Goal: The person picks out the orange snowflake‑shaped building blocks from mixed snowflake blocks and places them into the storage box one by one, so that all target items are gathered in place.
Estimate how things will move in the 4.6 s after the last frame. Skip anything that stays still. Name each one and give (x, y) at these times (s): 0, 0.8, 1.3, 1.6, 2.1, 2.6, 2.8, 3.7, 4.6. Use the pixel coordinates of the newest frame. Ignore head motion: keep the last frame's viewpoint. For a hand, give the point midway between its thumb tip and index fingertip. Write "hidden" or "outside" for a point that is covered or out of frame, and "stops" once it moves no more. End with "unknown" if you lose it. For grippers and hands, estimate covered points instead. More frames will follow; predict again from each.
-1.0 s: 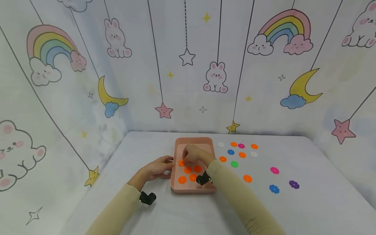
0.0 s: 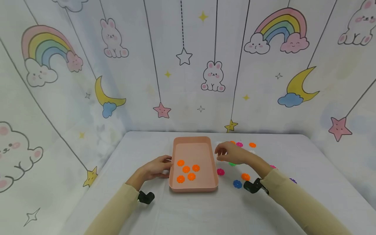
orange snowflake block: (246, 176) (246, 176) (246, 177) (246, 177) (247, 177) (238, 170) (227, 167) (197, 157) (190, 161)
right hand: (218, 157) (248, 175) (249, 180) (249, 179) (251, 177) (241, 170) (230, 166) (199, 156) (192, 161)

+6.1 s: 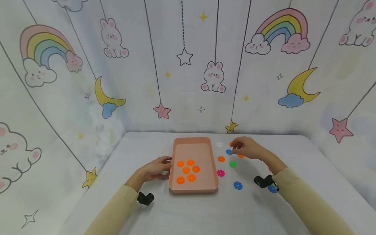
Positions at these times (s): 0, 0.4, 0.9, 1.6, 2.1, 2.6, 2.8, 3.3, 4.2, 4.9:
orange snowflake block: (253, 146) (253, 146) (253, 146) (252, 145) (254, 146) (255, 142) (250, 142) (227, 145) (200, 158) (199, 161)
right hand: (233, 150) (255, 143) (258, 147) (257, 148) (260, 147) (260, 143) (255, 141) (231, 145) (203, 157) (202, 160)

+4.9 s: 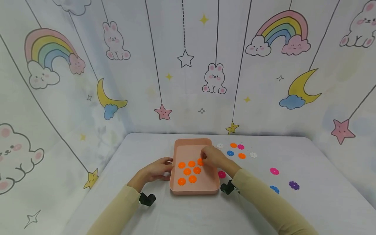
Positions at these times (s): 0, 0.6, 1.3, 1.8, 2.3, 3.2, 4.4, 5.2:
orange snowflake block: (242, 156) (242, 156) (242, 156) (242, 156) (241, 155) (241, 156) (219, 152) (188, 156)
right hand: (203, 161) (202, 160) (227, 150) (245, 154) (245, 157) (244, 157) (223, 152) (190, 156)

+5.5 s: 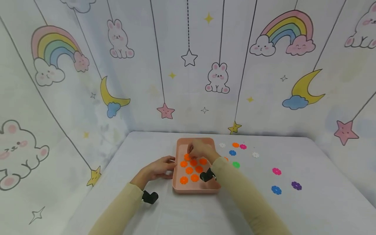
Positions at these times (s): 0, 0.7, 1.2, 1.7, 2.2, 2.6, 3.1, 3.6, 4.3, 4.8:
orange snowflake block: (226, 159) (226, 159) (226, 159) (226, 159) (226, 159) (225, 160) (224, 160) (225, 160) (224, 156) (206, 151)
right hand: (190, 156) (191, 157) (200, 151) (224, 153) (229, 160) (228, 161) (227, 162) (227, 161) (227, 155) (209, 150)

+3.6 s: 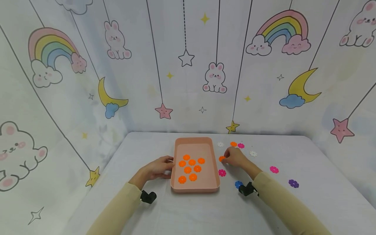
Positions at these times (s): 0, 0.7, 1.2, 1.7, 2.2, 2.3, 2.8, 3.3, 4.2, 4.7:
orange snowflake block: (223, 159) (222, 155) (204, 150) (195, 153) stops
right hand: (225, 160) (225, 154) (207, 149) (198, 152) (198, 155) (199, 155) (203, 151) (226, 145) (238, 144) (237, 145)

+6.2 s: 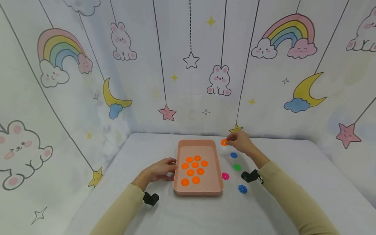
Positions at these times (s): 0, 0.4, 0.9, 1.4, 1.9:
orange snowflake block: (224, 142) (210, 143) (190, 148) (185, 154) (184, 155)
right hand: (228, 142) (213, 143) (193, 148) (188, 152) (190, 149)

